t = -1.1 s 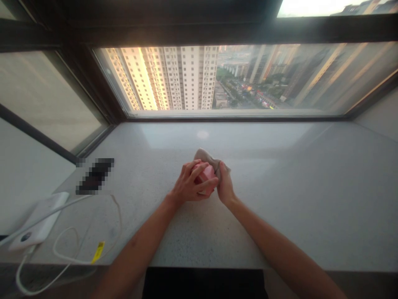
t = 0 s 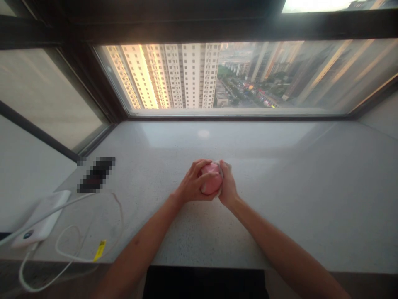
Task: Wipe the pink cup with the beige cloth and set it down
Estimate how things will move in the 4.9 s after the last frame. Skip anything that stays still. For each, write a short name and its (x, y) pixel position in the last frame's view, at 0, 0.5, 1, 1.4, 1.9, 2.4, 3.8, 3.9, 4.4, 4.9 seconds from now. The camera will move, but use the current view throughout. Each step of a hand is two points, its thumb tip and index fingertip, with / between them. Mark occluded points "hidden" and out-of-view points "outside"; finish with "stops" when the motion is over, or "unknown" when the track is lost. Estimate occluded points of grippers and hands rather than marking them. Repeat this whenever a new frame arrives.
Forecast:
beige cloth: (221, 176) (220, 179) (221, 177) (224, 177) (224, 176) (222, 177) (215, 182) stops
left hand: (216, 192)/(217, 173) (215, 190)/(210, 165) (217, 193)/(213, 169) (212, 185)/(209, 163) (213, 183)/(208, 162) (206, 173)/(209, 161) (201, 166)/(211, 165) stops
right hand: (221, 162)/(218, 169) (221, 161)/(217, 169) (221, 161)/(218, 170) (220, 165)/(214, 176) (219, 164)/(214, 176) (215, 167)/(213, 181) (206, 179)/(212, 194) (205, 181)/(212, 194) (207, 178)/(212, 194) (198, 183)/(214, 193)

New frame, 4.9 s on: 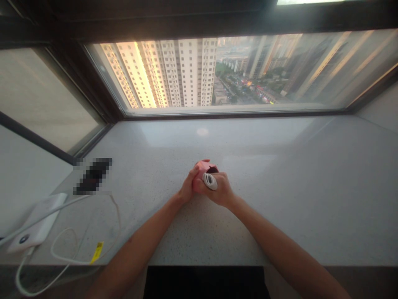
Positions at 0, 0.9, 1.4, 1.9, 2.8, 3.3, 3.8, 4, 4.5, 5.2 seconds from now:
pink faceted cup: (203, 175) (210, 174) (206, 175) (205, 178) (208, 175) (208, 175) (211, 173) (207, 174) stops
beige cloth: (210, 181) (223, 170) (214, 180) (218, 175) (222, 171) (220, 171) (222, 173) (219, 172) (220, 169) (217, 174)
left hand: (198, 165)/(209, 162) (209, 177)/(206, 159) (197, 168)/(213, 170) (194, 166)/(203, 156) (203, 172)/(214, 167) (199, 171)/(203, 157) (209, 175)/(206, 158) (200, 168)/(209, 163) (202, 172)/(203, 155) (201, 167)/(213, 166)
right hand: (195, 182)/(212, 192) (217, 158)/(217, 168) (201, 181)/(214, 191) (207, 166)/(211, 176) (212, 167)/(217, 181) (211, 164)/(213, 173) (219, 159)/(216, 171) (209, 168)/(214, 181) (211, 163)/(213, 172) (203, 176)/(216, 185)

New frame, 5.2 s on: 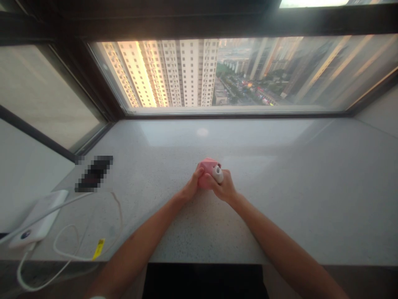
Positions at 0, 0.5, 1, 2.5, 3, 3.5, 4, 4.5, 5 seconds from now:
beige cloth: (218, 174) (227, 165) (224, 171) (224, 167) (223, 170) (221, 172) (216, 178) (215, 178) (227, 166)
left hand: (202, 167)/(213, 166) (206, 176)/(209, 159) (210, 180)/(207, 156) (217, 188)/(208, 159) (212, 185)/(210, 162) (208, 179)/(212, 166) (203, 171)/(215, 170) (202, 168)/(216, 171) (209, 178)/(216, 165)
right hand: (203, 175)/(217, 185) (218, 159)/(219, 169) (216, 158)/(216, 166) (215, 161)/(217, 173) (213, 166)/(216, 178) (211, 171)/(219, 184) (205, 180)/(217, 189) (203, 179)/(217, 188) (219, 159)/(220, 169)

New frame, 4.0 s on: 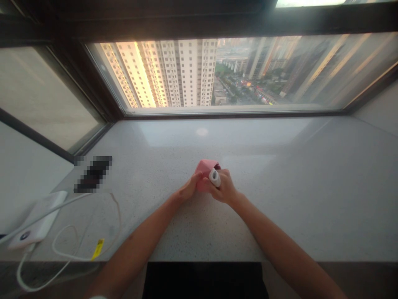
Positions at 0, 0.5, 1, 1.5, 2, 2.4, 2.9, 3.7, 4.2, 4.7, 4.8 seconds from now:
pink faceted cup: (206, 174) (206, 174) (213, 170) (214, 170) (214, 173) (215, 174) (215, 175) (214, 176) (212, 177) stops
beige cloth: (215, 177) (214, 177) (226, 165) (227, 182) (228, 183) (228, 185) (228, 184) (226, 184) (222, 177) (221, 175) (221, 172)
left hand: (201, 171)/(214, 170) (201, 168)/(214, 170) (208, 177)/(215, 164) (217, 192)/(207, 155) (221, 196)/(206, 155) (220, 193)/(216, 164) (209, 184)/(225, 186) (206, 180)/(223, 181) (208, 185)/(218, 177) (212, 194)/(213, 166) (213, 197)/(211, 164)
right hand: (204, 179)/(216, 188) (202, 178)/(216, 187) (217, 158)/(219, 169) (219, 152)/(217, 164) (217, 153)/(216, 163) (216, 154)/(213, 162) (214, 155)/(207, 164) (216, 153)/(210, 168) (217, 155)/(212, 168) (217, 158)/(210, 171) (216, 160)/(212, 172)

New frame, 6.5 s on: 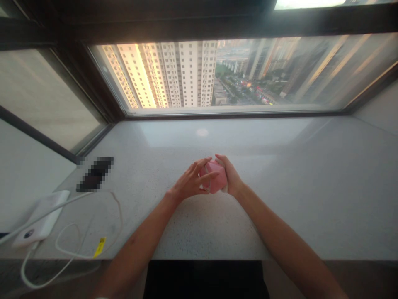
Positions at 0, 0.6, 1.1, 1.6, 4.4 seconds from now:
pink faceted cup: (214, 175) (208, 177) (217, 171) (213, 175) (205, 175)
beige cloth: (225, 186) (218, 175) (229, 170) (224, 176) (211, 181)
left hand: (211, 190)/(218, 173) (210, 183)/(213, 164) (217, 200)/(203, 154) (213, 189)/(214, 168) (201, 172)/(212, 166)
right hand: (216, 155)/(211, 166) (203, 177)/(217, 187) (226, 152)/(219, 164) (217, 153)/(213, 168) (196, 185)/(212, 192)

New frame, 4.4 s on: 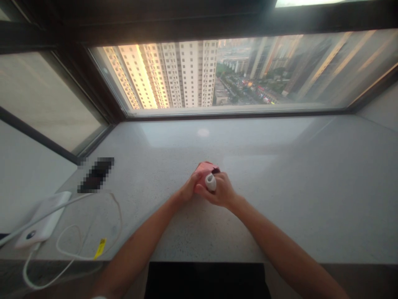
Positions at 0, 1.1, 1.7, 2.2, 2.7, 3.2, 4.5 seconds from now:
beige cloth: (211, 182) (217, 175) (218, 187) (221, 171) (220, 173) (220, 187) (222, 172)
left hand: (201, 173)/(213, 167) (204, 176)/(207, 161) (216, 193)/(213, 167) (206, 182)/(205, 155) (206, 177)/(210, 163) (212, 191)/(209, 160) unknown
right hand: (196, 186)/(213, 193) (203, 174)/(213, 185) (219, 160)/(210, 172) (213, 163)/(214, 175) (210, 167)/(210, 180) (214, 161)/(217, 172) (207, 171)/(213, 183)

